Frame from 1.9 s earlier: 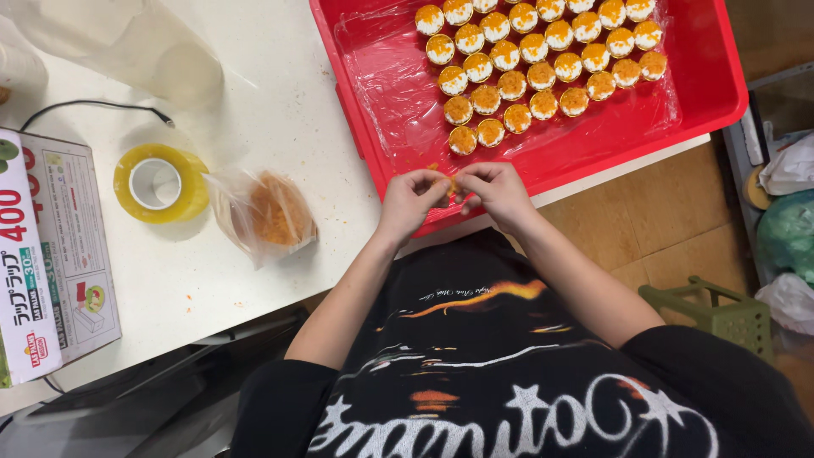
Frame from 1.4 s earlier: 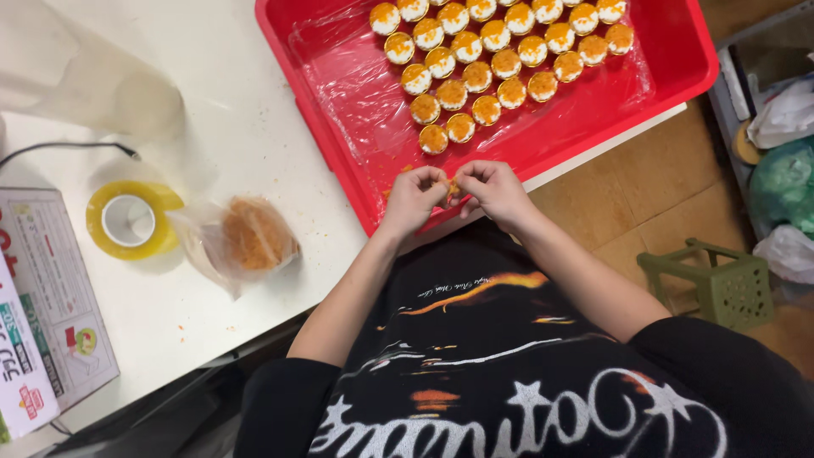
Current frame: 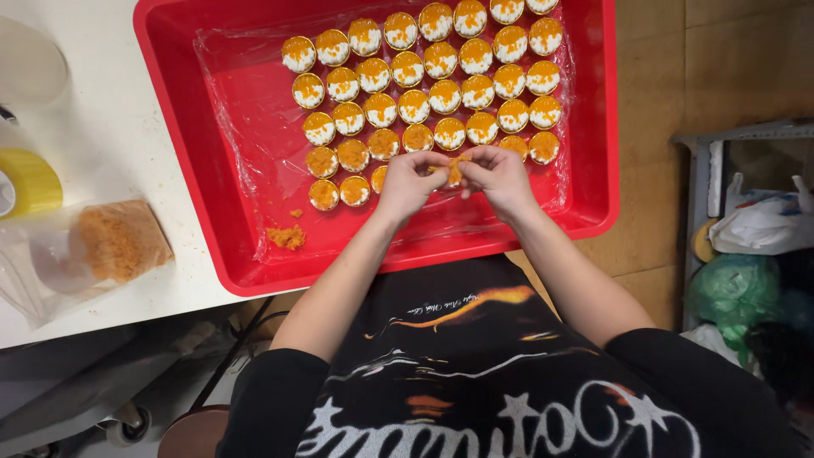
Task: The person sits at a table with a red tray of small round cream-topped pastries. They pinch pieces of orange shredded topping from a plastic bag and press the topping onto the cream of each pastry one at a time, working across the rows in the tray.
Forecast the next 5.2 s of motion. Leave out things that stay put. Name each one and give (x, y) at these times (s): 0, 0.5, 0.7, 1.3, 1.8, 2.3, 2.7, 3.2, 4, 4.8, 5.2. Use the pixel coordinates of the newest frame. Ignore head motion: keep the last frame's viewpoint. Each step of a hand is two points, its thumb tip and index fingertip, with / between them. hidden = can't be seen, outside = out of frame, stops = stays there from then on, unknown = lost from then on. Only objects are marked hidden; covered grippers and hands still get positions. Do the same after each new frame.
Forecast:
pinch of orange shredded topping: (455, 168) (454, 140) (455, 134) (449, 137) (450, 129) (448, 128) (448, 126) (449, 128) (449, 128) hidden hidden
left hand: (448, 171)/(449, 164) (449, 145)/(451, 137) (450, 141)/(449, 131) (444, 140)/(440, 130) (441, 130)/(443, 124) (440, 129)/(440, 118) (439, 126)/(440, 114) (437, 132)/(438, 125) stops
right hand: (462, 164)/(461, 162) (459, 137)/(462, 137) (461, 132)/(463, 131) (454, 135)/(459, 131) (456, 128)/(458, 125) (456, 133)/(458, 131) (459, 126)/(460, 124) (464, 125)/(464, 118) (468, 135)/(457, 122) (453, 139)/(456, 131) (455, 140)/(454, 133)

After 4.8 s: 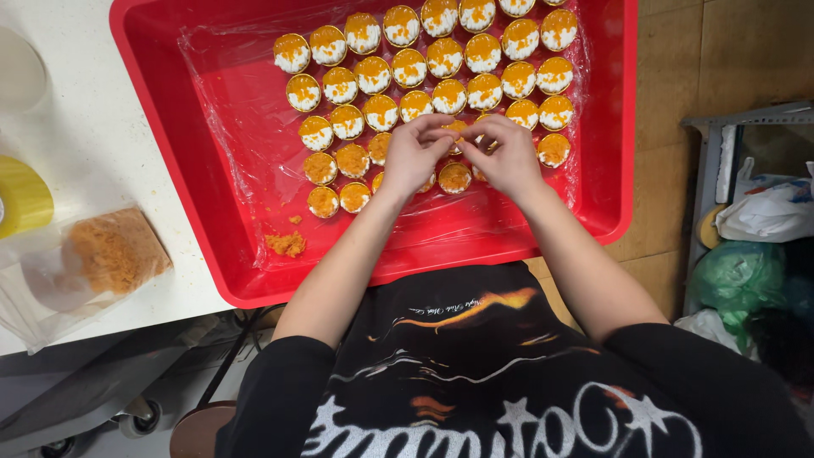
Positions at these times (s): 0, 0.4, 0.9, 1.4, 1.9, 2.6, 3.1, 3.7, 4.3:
small tuft of orange shredded topping: (295, 220) (295, 220) (295, 220) hidden hidden (320, 270) (372, 264) (455, 175) (452, 158)
left hand: (450, 139)/(451, 121) (450, 142)/(450, 125) (263, 231)/(257, 220) (292, 226)/(286, 220) (280, 227)/(273, 226) (283, 297)/(284, 291) (350, 288)/(350, 286) (445, 184)/(448, 179) (446, 157)/(446, 158)
right hand: (462, 146)/(465, 137) (464, 149)/(463, 142) outside outside (294, 331)/(276, 351) (305, 288)/(303, 282) (368, 286)/(368, 273) (461, 182)/(463, 169) (461, 154)/(460, 136)

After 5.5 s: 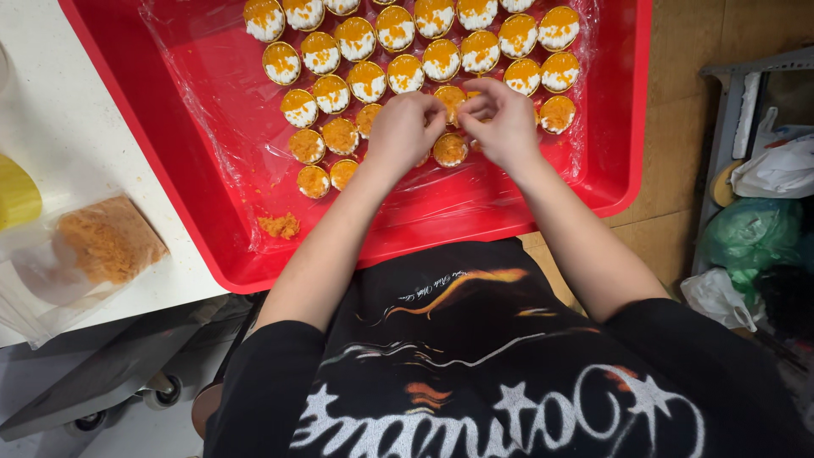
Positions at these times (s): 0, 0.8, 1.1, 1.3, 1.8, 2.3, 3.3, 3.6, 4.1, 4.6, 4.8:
left hand: (442, 118)/(439, 117) (424, 114)/(428, 100) (425, 107)/(420, 105) (422, 104)/(421, 104) (435, 110)/(432, 108) (444, 109)/(436, 106) (440, 107)/(435, 103) (434, 105)/(429, 99) (431, 125)/(440, 111) (436, 125)/(445, 97) (439, 123)/(450, 94)
right hand: (462, 115)/(466, 86) (470, 114)/(467, 107) (467, 121)/(459, 112) (475, 118)/(470, 108) (473, 120)/(470, 111) (453, 110)/(458, 108) (457, 108)/(466, 109) (455, 106)/(455, 101) (472, 121)/(463, 106) (479, 123)/(468, 106) (477, 127)/(465, 103)

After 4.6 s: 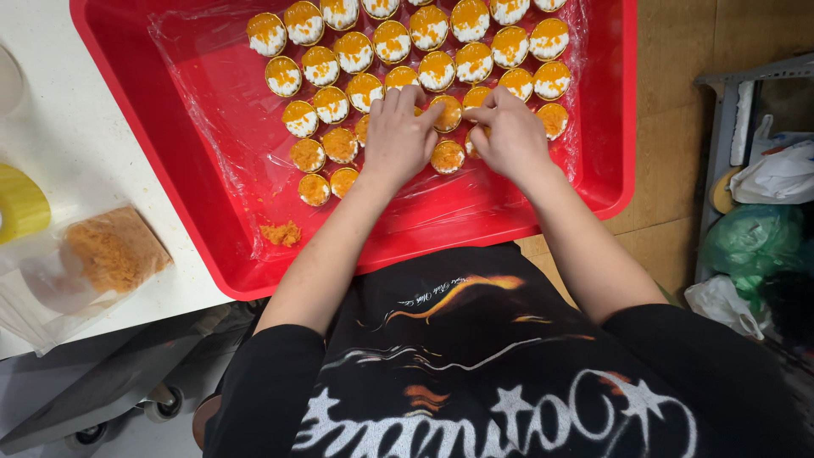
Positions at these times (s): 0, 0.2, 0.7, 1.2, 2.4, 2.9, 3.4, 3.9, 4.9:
clump of orange shredded topping: (280, 234) (280, 234) (280, 234) (280, 234) (280, 234) (280, 234) (282, 223) (285, 212) (277, 213)
left hand: (432, 133)/(441, 106) (435, 131)/(445, 103) (444, 136)/(451, 122) (435, 131)/(443, 111) (376, 154)/(379, 131) (231, 221)/(231, 224) (234, 237)/(235, 230) (263, 220)/(267, 201) (256, 222)/(256, 219)
right hand: (474, 130)/(464, 114) (473, 134)/(460, 111) (472, 120)/(462, 99) (471, 134)/(460, 121) (500, 148)/(492, 135) (380, 221)/(382, 212) (250, 244)/(252, 235) (265, 226)/(268, 219) (250, 221)/(254, 223)

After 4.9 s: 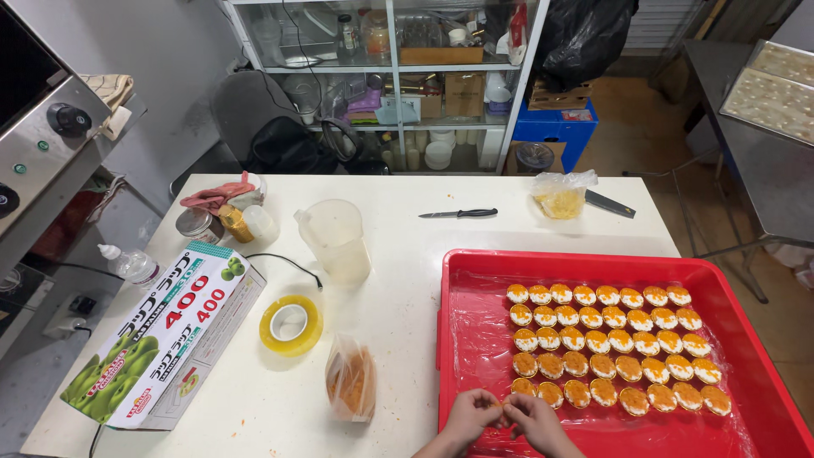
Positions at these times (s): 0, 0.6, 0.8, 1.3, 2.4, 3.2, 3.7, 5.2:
right hand: (499, 402)/(495, 406) (535, 368)/(531, 375) outside outside (500, 405)/(497, 405) outside outside (505, 403)/(501, 402)

